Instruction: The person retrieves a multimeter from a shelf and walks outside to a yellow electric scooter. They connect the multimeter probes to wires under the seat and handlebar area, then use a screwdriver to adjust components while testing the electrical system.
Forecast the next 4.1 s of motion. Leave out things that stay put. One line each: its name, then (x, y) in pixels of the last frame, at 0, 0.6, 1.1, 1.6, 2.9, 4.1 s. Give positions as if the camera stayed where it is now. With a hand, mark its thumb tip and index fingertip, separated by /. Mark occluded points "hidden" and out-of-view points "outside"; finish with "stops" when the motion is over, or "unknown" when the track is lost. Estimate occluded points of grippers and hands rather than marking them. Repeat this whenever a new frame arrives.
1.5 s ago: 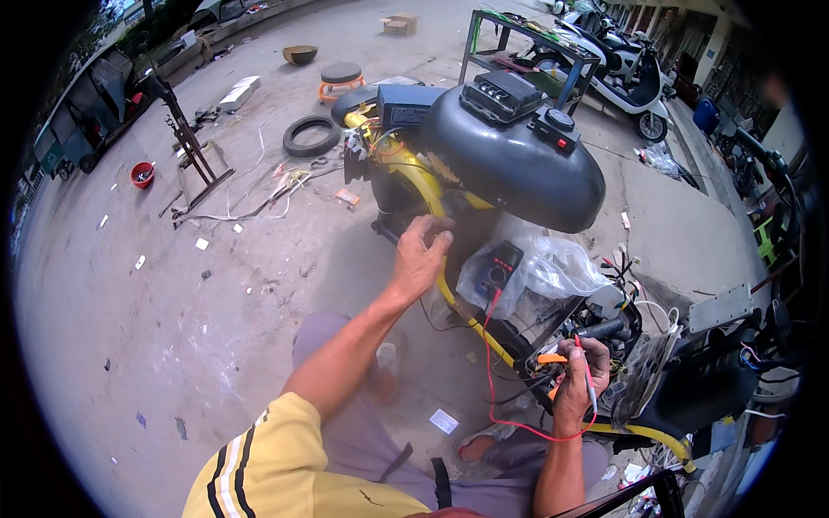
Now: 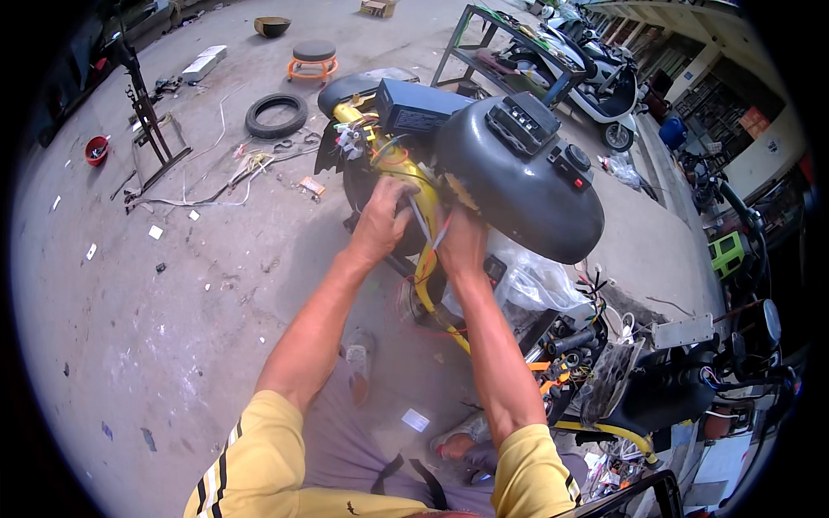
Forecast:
red multimeter probe: (442, 233) (448, 222) (438, 215) (436, 216) (437, 221) (433, 223)
black multimeter probe: (418, 218) (386, 210) (388, 186) (390, 185) (409, 184) (405, 191)
left hand: (405, 212)/(414, 188) (398, 193)/(398, 181) (415, 183)/(410, 178) (420, 184)/(414, 179) (427, 187)/(424, 179) (418, 191)/(420, 180)
right hand: (440, 208)/(448, 187) (437, 196)/(443, 179) (438, 183)/(440, 175) (437, 185)/(439, 180) (431, 189)/(439, 178) (433, 196)/(436, 179)

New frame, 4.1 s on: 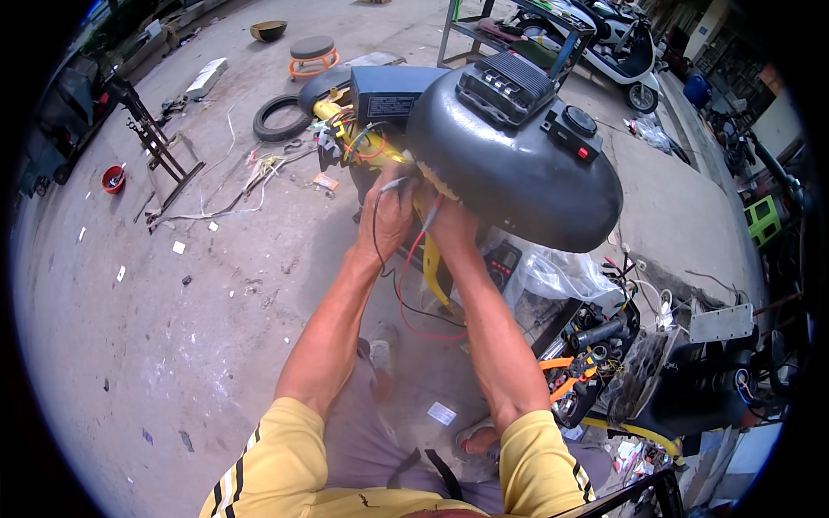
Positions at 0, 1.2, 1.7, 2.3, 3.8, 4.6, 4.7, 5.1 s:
red multimeter probe: (431, 214) (665, 472) (683, 466) (685, 458) (682, 472) (680, 474) (683, 470) (679, 461)
black multimeter probe: (395, 184) (367, 164) (356, 153) (360, 150) (363, 158) (368, 157) (350, 143) (344, 174)
left hand: (410, 182)/(411, 170) (390, 158)/(389, 146) (380, 151)/(380, 138) (379, 150)/(377, 138) (383, 152)/(382, 142) (388, 152)/(384, 142) (386, 150)/(382, 140) (361, 166)/(359, 153)
right hand: (428, 185)/(431, 166) (681, 451)/(687, 446) (703, 447)/(706, 440) (696, 433)/(703, 428) (700, 448)/(704, 446) (696, 454)/(698, 451) (697, 456)/(699, 452) (698, 449)/(699, 438)

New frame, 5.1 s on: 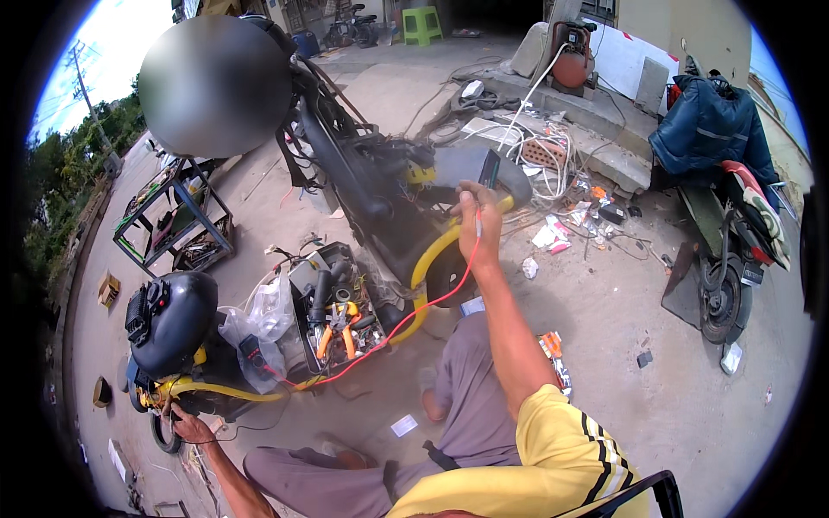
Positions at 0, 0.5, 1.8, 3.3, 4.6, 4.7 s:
red multimeter probe: (477, 218) (436, 181) hidden hidden hidden hidden
black multimeter probe: (174, 414) (208, 447) (309, 299) hidden hidden hidden
black scooter handlebar: (278, 58) (260, 70) (287, 95) stops
left hand: (171, 404)/(167, 400) (207, 434)/(211, 430) (318, 306)/(312, 308) (409, 176)/(412, 156) (401, 174)/(404, 174) (400, 174)/(403, 174)
right hand: (463, 192)/(457, 189) (423, 174)/(430, 175) (362, 280)/(344, 255) (425, 170)/(422, 156) (410, 165)/(409, 142) (408, 166)/(408, 142)

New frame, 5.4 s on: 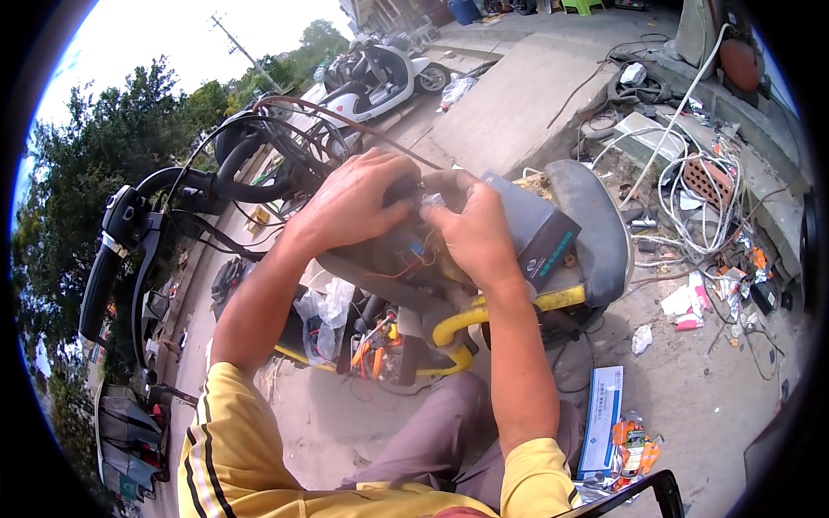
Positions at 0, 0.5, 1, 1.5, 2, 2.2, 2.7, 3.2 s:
left hand: (403, 205)/(410, 178) (374, 206)/(374, 181) (374, 193)/(372, 169) stops
right hand: (427, 204)/(428, 183) (441, 201)/(450, 182) (441, 201)/(439, 185) (443, 187)/(441, 181) (439, 185)/(447, 186) (441, 181)/(441, 181) (446, 199)/(444, 186) (443, 213)/(448, 206)

